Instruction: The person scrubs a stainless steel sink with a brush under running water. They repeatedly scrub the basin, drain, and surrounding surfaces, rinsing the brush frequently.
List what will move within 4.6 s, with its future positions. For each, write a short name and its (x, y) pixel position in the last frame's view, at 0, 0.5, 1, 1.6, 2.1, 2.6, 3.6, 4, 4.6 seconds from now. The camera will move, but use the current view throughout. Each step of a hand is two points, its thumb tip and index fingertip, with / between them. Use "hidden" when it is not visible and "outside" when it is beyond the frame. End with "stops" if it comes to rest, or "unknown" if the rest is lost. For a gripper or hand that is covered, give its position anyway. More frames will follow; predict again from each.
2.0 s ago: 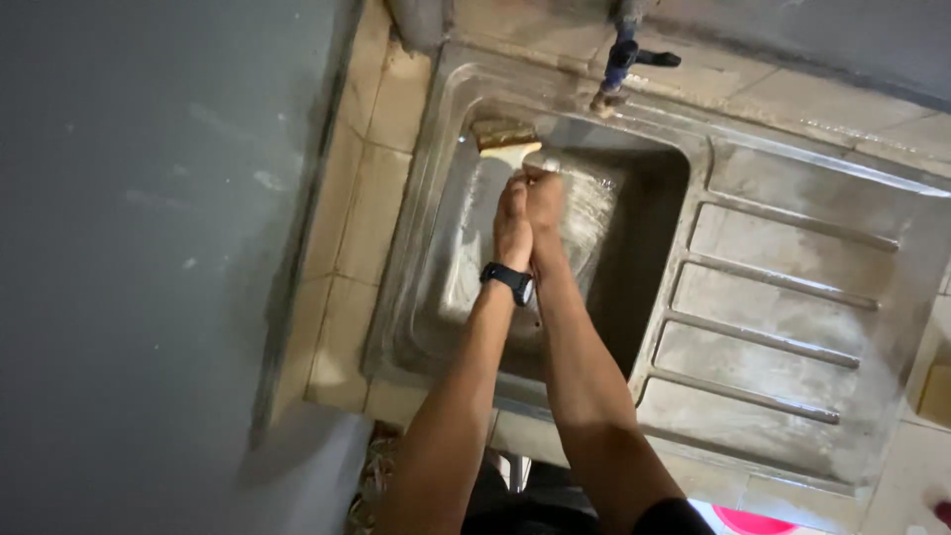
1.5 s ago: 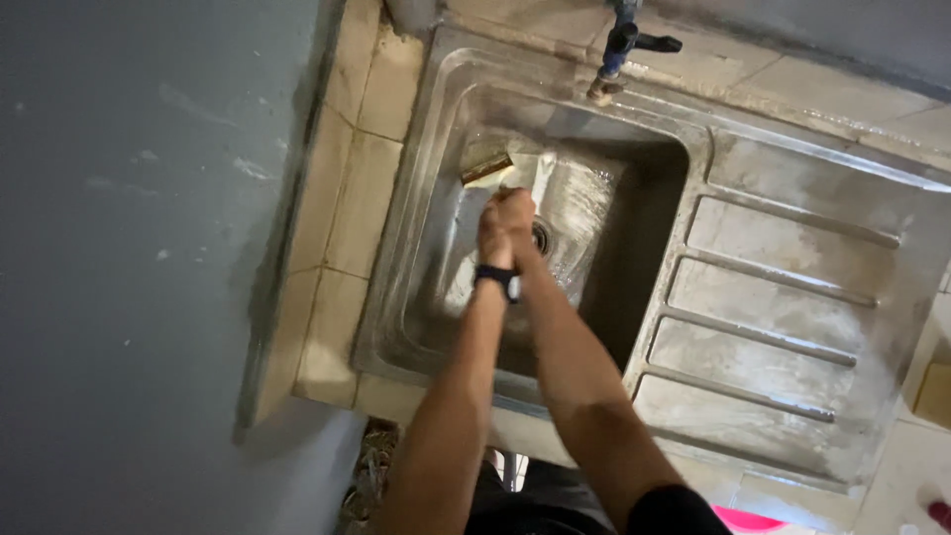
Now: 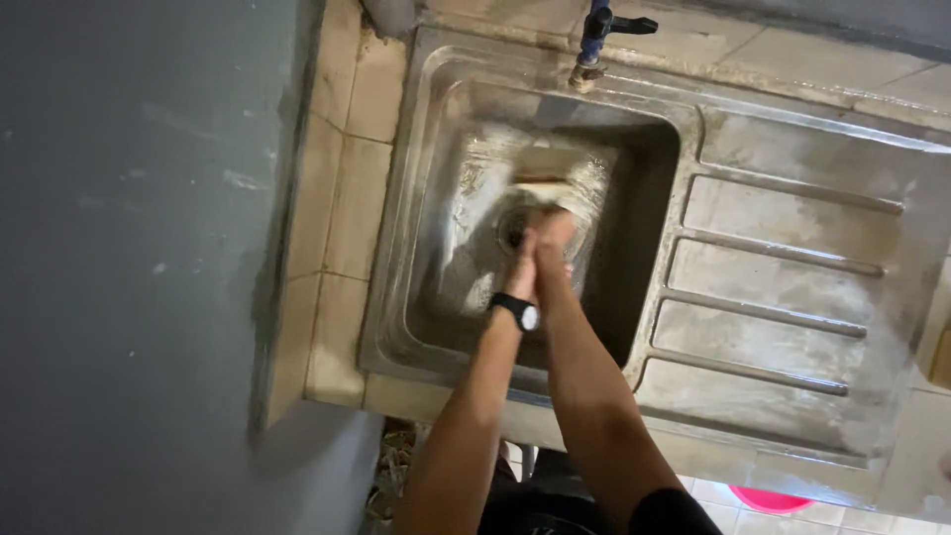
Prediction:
wide paintbrush with cream handle: (544, 189) (595, 184) (593, 187) (513, 229) (537, 232) (564, 292) (565, 246) (509, 285) (546, 285)
left hand: (527, 225)/(555, 246) (598, 230)/(573, 229) (609, 227)/(577, 232) (543, 286)/(540, 291) (570, 281)/(543, 286) (569, 320)/(551, 329) (568, 334)/(574, 339) (549, 335)/(548, 373) (543, 324)/(529, 319)
right hand: (534, 208)/(537, 211) (586, 208)/(592, 204) (591, 203)/(598, 202) (534, 244)/(541, 249) (539, 247)/(539, 265) (558, 303)/(562, 306) (570, 282)/(572, 276) (537, 301)/(541, 302) (561, 293)/(561, 301)

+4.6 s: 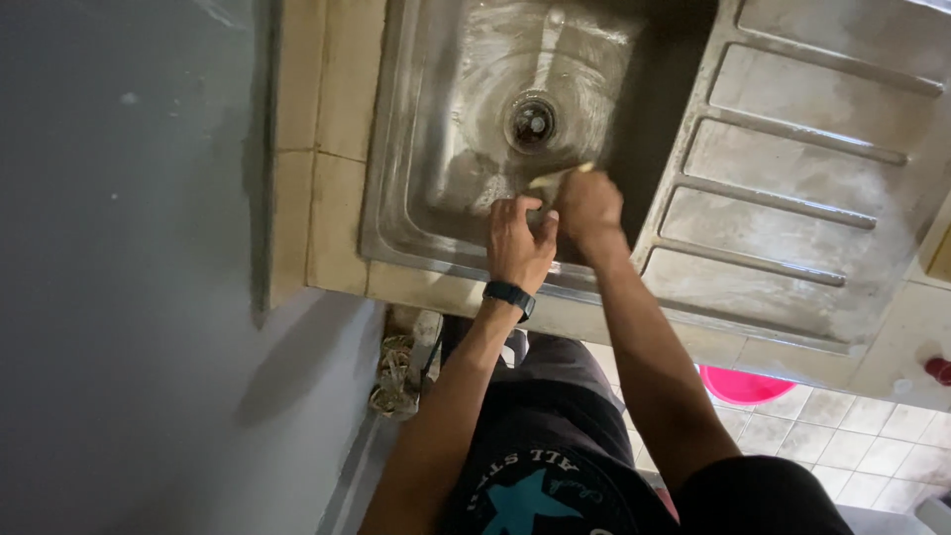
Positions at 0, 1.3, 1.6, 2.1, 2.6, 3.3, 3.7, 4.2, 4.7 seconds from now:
wide paintbrush with cream handle: (560, 177) (511, 88) (491, 131) (527, 65) (501, 96) (548, 195) (592, 113) (536, 212) (535, 208)
left hand: (554, 217)/(538, 209) (529, 191)/(519, 185) (532, 194)/(521, 190) (525, 198)/(518, 196) (535, 208)/(530, 203) (544, 229)/(542, 223) (541, 239)/(539, 232) (535, 237)/(533, 232) (527, 239)/(530, 237)
right hand: (575, 189)/(572, 198) (543, 87)/(556, 82) (529, 143)/(529, 148) (541, 116)/(555, 92) (541, 126)/(558, 122) (576, 212)/(567, 219) (587, 137)/(581, 146) (550, 221)/(559, 215) (573, 200)/(589, 209)

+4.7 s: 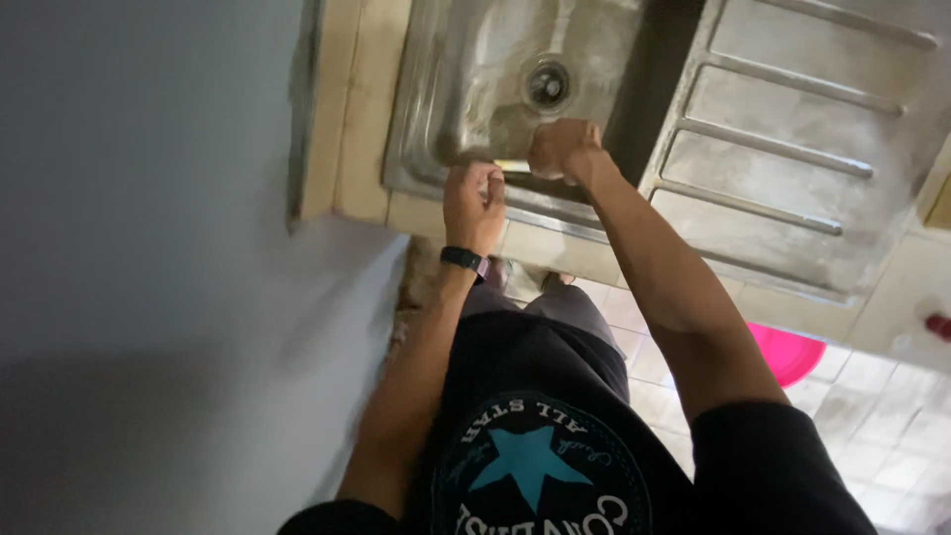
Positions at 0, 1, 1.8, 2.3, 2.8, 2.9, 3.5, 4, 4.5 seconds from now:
wide paintbrush with cream handle: (513, 166) (467, 131) (524, 138) (566, 140) (599, 104) (584, 115) (622, 75) (662, 5) outside
left hand: (495, 178)/(498, 176) (483, 197)/(482, 196) (504, 160)/(511, 161) (553, 194)/(568, 209) (561, 217)/(572, 232) (561, 218)/(573, 233) (568, 215)/(577, 230) (563, 186)/(569, 204) (566, 163)/(569, 183)
right hand: (550, 159)/(565, 169) (494, 131)/(505, 135) (574, 145)/(578, 153) (589, 149)/(593, 152) (619, 120)/(612, 121) (602, 133)/(605, 135) (643, 83)/(639, 91) (676, 32)/(674, 35) outside

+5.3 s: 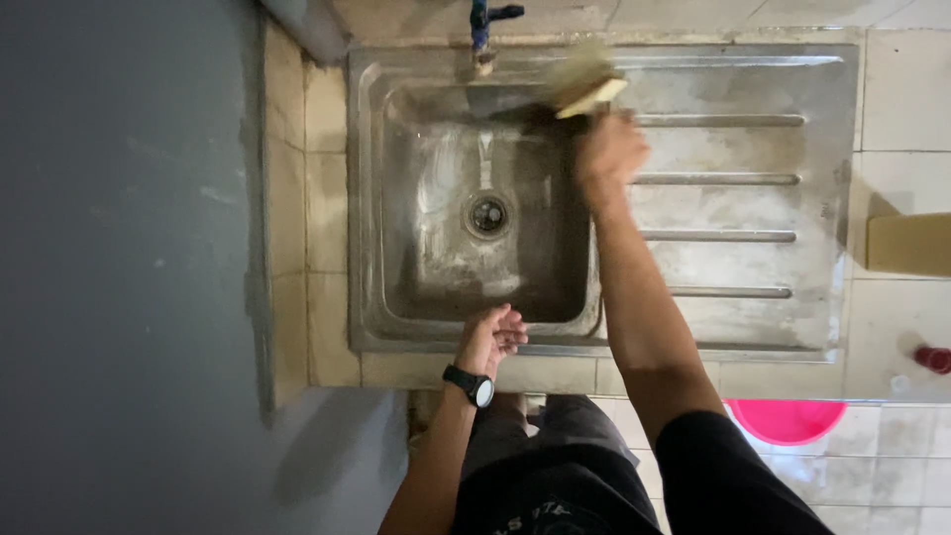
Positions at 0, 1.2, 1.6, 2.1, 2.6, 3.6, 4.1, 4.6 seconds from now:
wide paintbrush with cream handle: (590, 98) (444, 99) (446, 89) (513, 88) (450, 94) (486, 117) (564, 144) (563, 145)
left hand: (507, 306)/(517, 317) (471, 171)/(487, 176) (464, 163)/(497, 175) (523, 178)/(529, 195) (466, 168)/(493, 187) (496, 192)/(499, 190) (579, 209)/(564, 228) (555, 204)/(542, 220)
right hand: (599, 133)/(597, 132) (476, 143)/(472, 150) (476, 139)/(471, 120) (514, 147)/(527, 123) (471, 149)/(468, 152) (495, 171)/(497, 175) (564, 184)/(562, 189) (562, 173)/(559, 185)

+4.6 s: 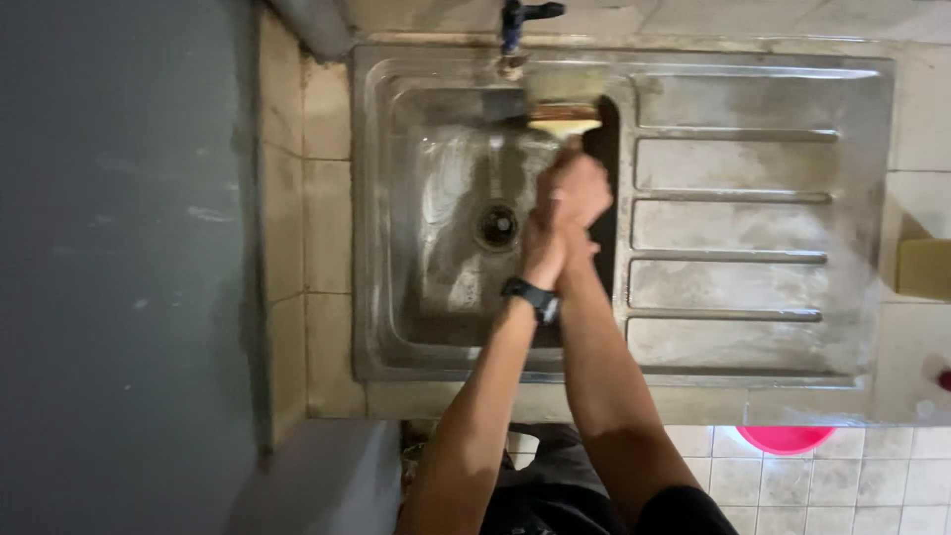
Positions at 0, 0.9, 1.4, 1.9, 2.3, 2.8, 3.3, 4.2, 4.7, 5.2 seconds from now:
wide paintbrush with cream handle: (565, 123) (411, 132) (414, 139) (415, 242) (406, 244) (363, 228) (373, 233) (356, 250) (355, 263) (358, 181)
left hand: (564, 188)/(548, 205) (465, 199)/(454, 215) (469, 185)/(484, 217) (490, 274)/(489, 285) (442, 261)/(453, 245) (384, 255)/(396, 249) (400, 251)/(417, 245) (405, 267)/(414, 257) (422, 270)/(422, 266) (366, 227)/(378, 213)
right hand: (565, 153)/(563, 167) (435, 172)/(434, 159) (462, 221)/(476, 229) (458, 254)/(456, 254) (449, 241)/(463, 241) (413, 246)/(423, 249) (406, 233)/(418, 230) (389, 246)/(402, 252) (383, 265)/(395, 251) (397, 185)/(410, 193)

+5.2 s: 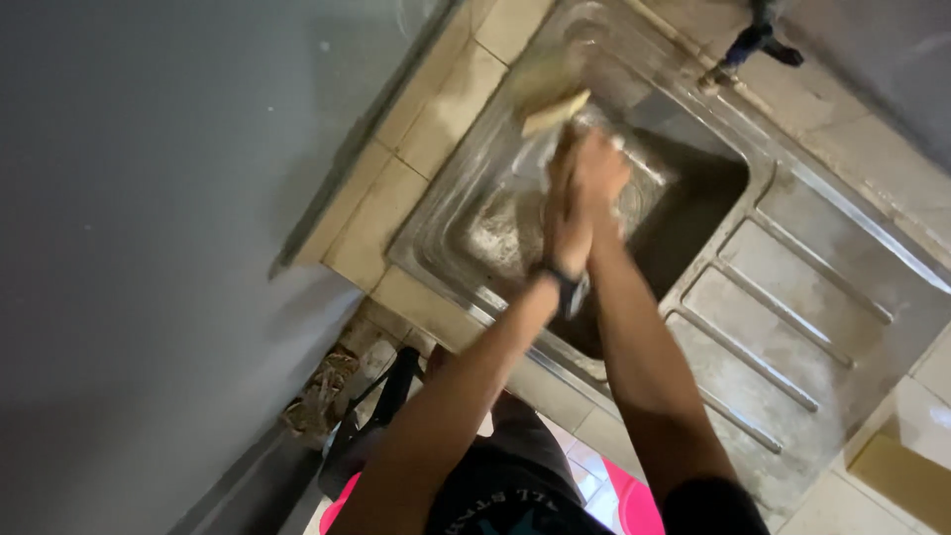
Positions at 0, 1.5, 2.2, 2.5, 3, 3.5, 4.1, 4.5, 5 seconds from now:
wide paintbrush with cream handle: (556, 113) (445, 223) (424, 232) (440, 199) (461, 167) (412, 210) (384, 228) (352, 205) (342, 226)
left hand: (582, 179)/(583, 171) (496, 286)/(509, 270) (473, 281)/(491, 281) (453, 263)/(476, 253) (500, 278)/(537, 280) (463, 266)/(496, 265) (436, 280)/(468, 280) (430, 281)/(460, 275) (415, 288)/(448, 284)
right hand: (581, 151)/(581, 166) (464, 251)/(469, 249) (463, 239)/(470, 244) (470, 211)/(484, 226) (478, 193)/(497, 188) (448, 221)/(456, 223) (424, 247)/(435, 248) (382, 222)/(392, 225) (358, 242)/(373, 241)

